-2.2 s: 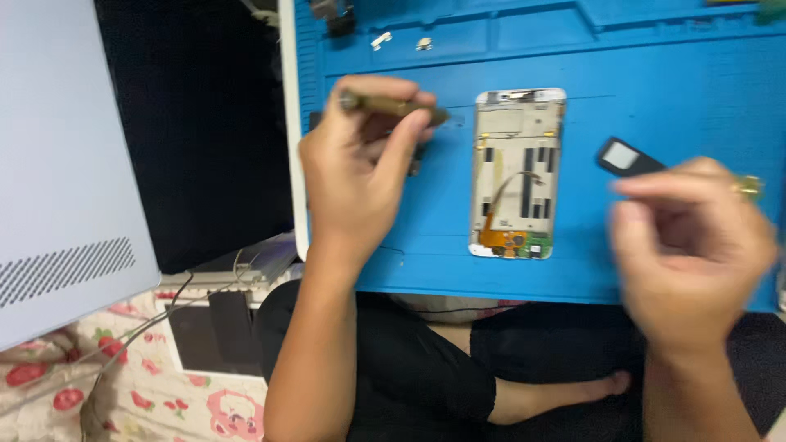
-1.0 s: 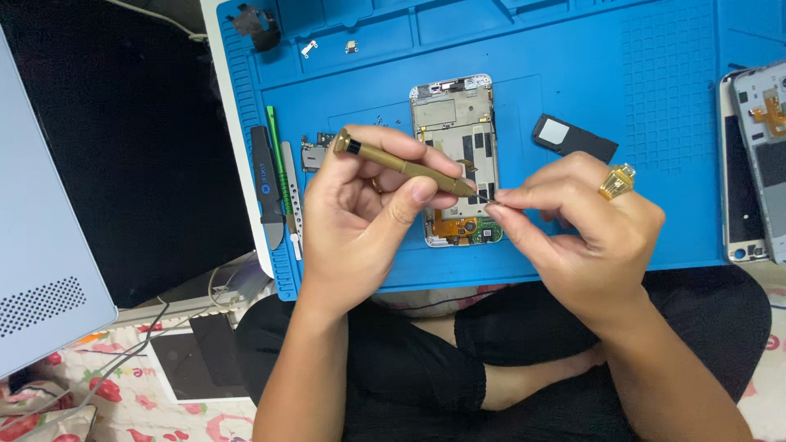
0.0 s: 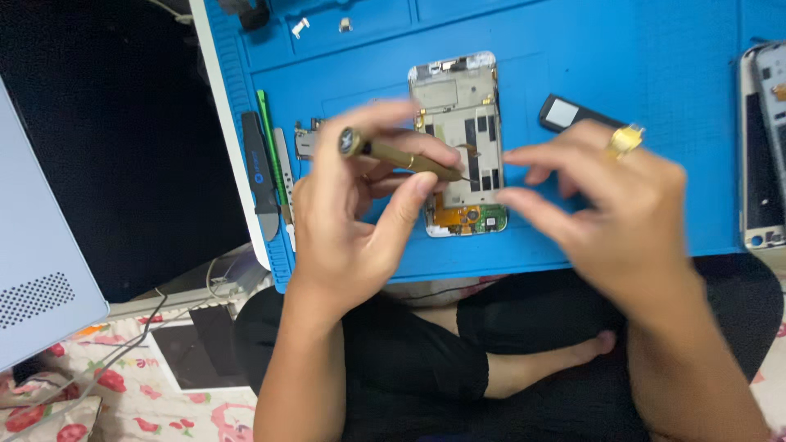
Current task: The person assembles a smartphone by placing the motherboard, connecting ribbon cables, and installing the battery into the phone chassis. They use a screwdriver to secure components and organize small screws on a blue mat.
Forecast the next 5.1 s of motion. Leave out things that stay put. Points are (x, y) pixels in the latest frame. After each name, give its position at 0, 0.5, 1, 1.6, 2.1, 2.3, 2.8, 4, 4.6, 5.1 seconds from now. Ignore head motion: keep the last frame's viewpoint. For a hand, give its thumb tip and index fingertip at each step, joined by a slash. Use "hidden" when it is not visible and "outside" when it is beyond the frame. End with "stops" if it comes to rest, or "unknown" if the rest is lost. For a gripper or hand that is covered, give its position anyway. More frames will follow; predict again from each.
brass precision screwdriver: (403, 158) hidden hidden hidden (484, 231) (480, 230) (472, 227) (387, 182) (369, 170) (379, 191)
black speaker module with silver patch: (577, 118) (577, 118) (577, 118) (577, 118) (577, 118) (577, 118) (577, 118) (577, 118) (581, 124) (500, 216)
left hand: (431, 172)/(411, 115) (471, 225)/(464, 196) (478, 227)/(483, 199) (483, 228)/(494, 206) (505, 249)/(536, 236) (473, 251)/(520, 247) (505, 227)/(528, 227) (388, 192)/(406, 142) (363, 170)/(393, 155) (381, 186)/(406, 173)
right hand: (487, 196)/(508, 162) (492, 214)/(500, 179) (488, 203)/(502, 181) (487, 203)/(505, 180) (491, 200)/(501, 181) (485, 202)/(500, 178) (529, 191)/(500, 180) (454, 220)/(447, 220) (589, 142)/(601, 108) (513, 209)/(517, 203)

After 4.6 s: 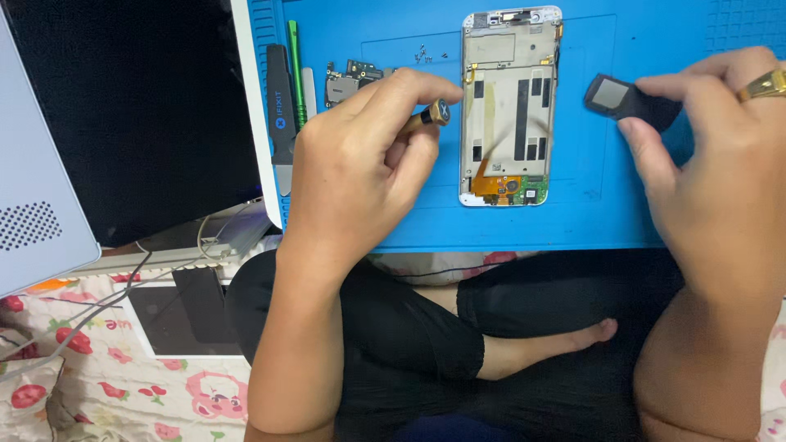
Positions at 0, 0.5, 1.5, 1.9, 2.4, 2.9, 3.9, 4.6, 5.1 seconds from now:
brass precision screwdriver: (420, 119) (430, 143) (262, 103) (318, 79) (328, 136) (438, 165) (467, 158) (460, 144) (463, 148)
black speaker module with silver patch: (631, 102) (555, 183) (638, 127) stops
phone motherboard: (356, 85) (356, 85) (356, 85) (367, 91) (412, 166) (569, 171) (604, 81) (595, 84) (595, 84)
left hand: (412, 120)/(452, 103) (431, 139)/(467, 124) (288, 94)/(298, 77) (358, 112)/(334, 63) (379, 143)/(387, 117) (516, 176)/(525, 109) (513, 179)/(468, 176) (518, 163)/(492, 148) (517, 164)/(485, 153)
right hand: (631, 123)/(652, 88) (556, 183)/(561, 176) (718, 82)/(719, 56) (665, 101)/(650, 85) (530, 166)/(526, 155) (533, 182)/(561, 188) (598, 100)/(631, 109) (579, 162)/(594, 146) (535, 178)/(532, 169)

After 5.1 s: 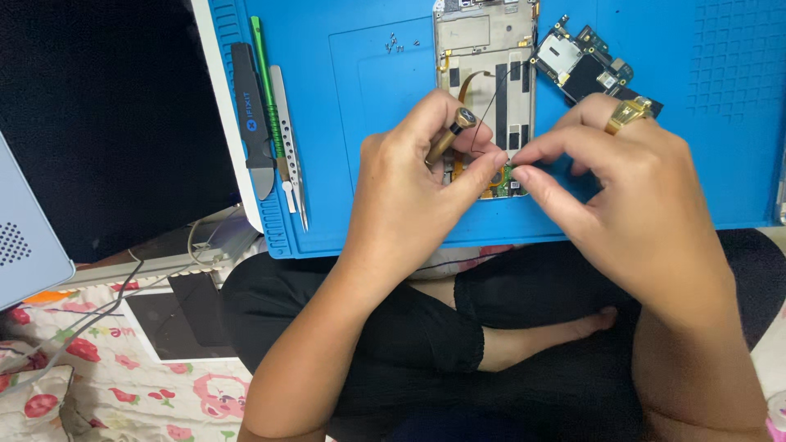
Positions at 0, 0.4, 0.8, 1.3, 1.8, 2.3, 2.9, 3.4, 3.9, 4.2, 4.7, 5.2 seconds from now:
brass precision screwdriver: (443, 142) (452, 148) (488, 181) (477, 166) (482, 167) (478, 165) (482, 164) (482, 163) stops
left hand: (501, 157)/(466, 147) (509, 162)/(478, 115) (487, 178)/(493, 169) (485, 173)/(475, 167) (480, 172)/(477, 161) (479, 168)/(478, 160) (486, 169)/(473, 162) stops
right hand: (523, 169)/(520, 160) (521, 167)/(523, 168) (524, 167)/(530, 166) (550, 188)/(545, 171) (548, 186)/(543, 175) (539, 195)/(530, 175) (539, 191)/(518, 175) (523, 191)/(513, 170) (524, 190)/(514, 179) (519, 191)/(514, 181) (515, 193)/(510, 179) (522, 182)/(514, 181)

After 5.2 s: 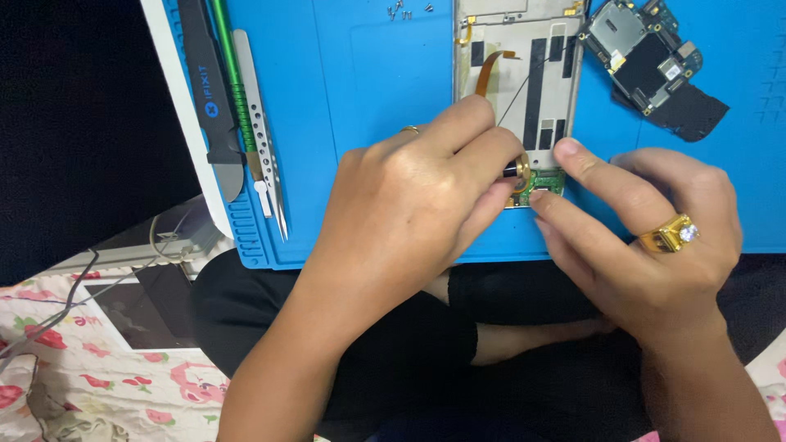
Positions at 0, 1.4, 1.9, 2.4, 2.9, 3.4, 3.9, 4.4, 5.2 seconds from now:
brass precision screwdriver: (510, 169) (528, 169) (536, 172) (534, 172) (539, 171) (539, 170) hidden hidden hidden
left hand: (508, 179)/(491, 167) (498, 162)/(477, 174) (493, 150)/(491, 169) (498, 146)/(499, 158) (497, 150)/(497, 165) (510, 152)/(503, 153) (512, 150)/(504, 158) (512, 149)/(508, 147) (509, 152)/(505, 159)
right hand: (548, 195)/(538, 193) (561, 173)/(538, 195) (564, 181)/(546, 196) (546, 182)/(555, 179) (535, 177)/(553, 193) (545, 167)/(552, 188) (542, 188)/(551, 190) (544, 166)/(538, 181) (550, 175)/(534, 190)

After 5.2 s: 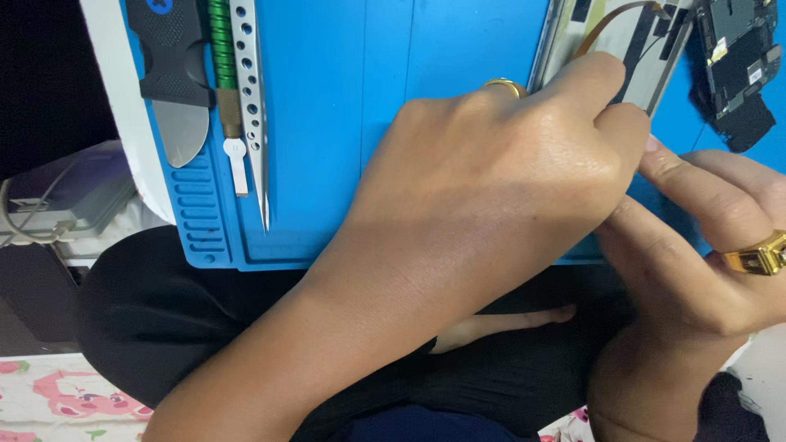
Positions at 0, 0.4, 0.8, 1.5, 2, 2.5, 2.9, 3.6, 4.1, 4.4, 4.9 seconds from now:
brass precision screwdriver: hidden hidden hidden hidden hidden hidden (624, 162) (600, 153) (609, 147) (611, 146) (619, 147)
left hand: (588, 132)/(588, 139) (581, 158)/(583, 161) (580, 162)/(585, 163) (573, 131)/(561, 166) (576, 160)/(575, 159) (590, 122)/(584, 137) (580, 127)/(567, 148) (577, 146)/(563, 139) (563, 135)/(552, 144) (545, 126)/(546, 149) (552, 118)/(549, 147)
right hand: (609, 165)/(585, 180) (616, 149)/(597, 190) (619, 162)/(597, 201) (609, 166)/(591, 192) (609, 164)/(589, 199) (610, 161)/(590, 174) (586, 191)/(596, 176) (603, 225)/(613, 179) (605, 219)/(603, 179) (594, 221)/(599, 183) (591, 229)/(593, 181)

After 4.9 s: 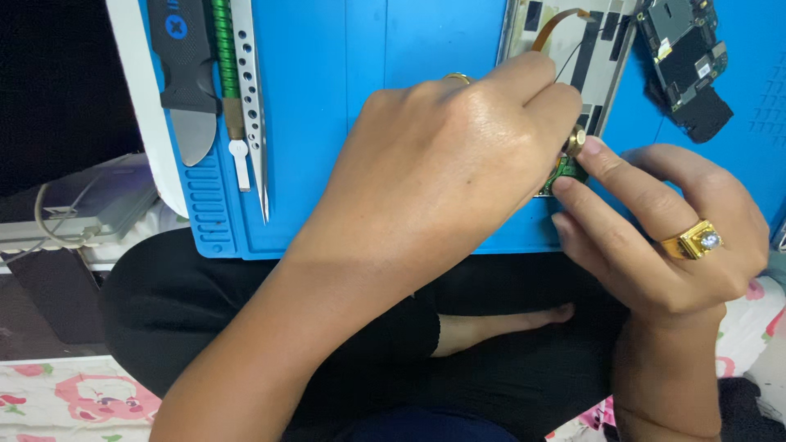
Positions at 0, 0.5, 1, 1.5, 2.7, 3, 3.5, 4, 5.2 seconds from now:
left hand: (515, 120)/(511, 145) (524, 122)/(524, 137) (533, 119)/(532, 132) (526, 124)/(526, 135) (536, 126)/(534, 127) (529, 122)/(532, 127) (513, 120)/(510, 134) (515, 122)/(513, 144) (544, 145)/(556, 126)
right hand: (561, 220)/(562, 176) (563, 220)/(569, 170) (569, 213)/(571, 175) (572, 202)/(562, 178) (575, 208)/(566, 173) (569, 193)/(565, 173) (566, 188)/(546, 169) (585, 198)/(576, 178) (630, 113)/(616, 121)

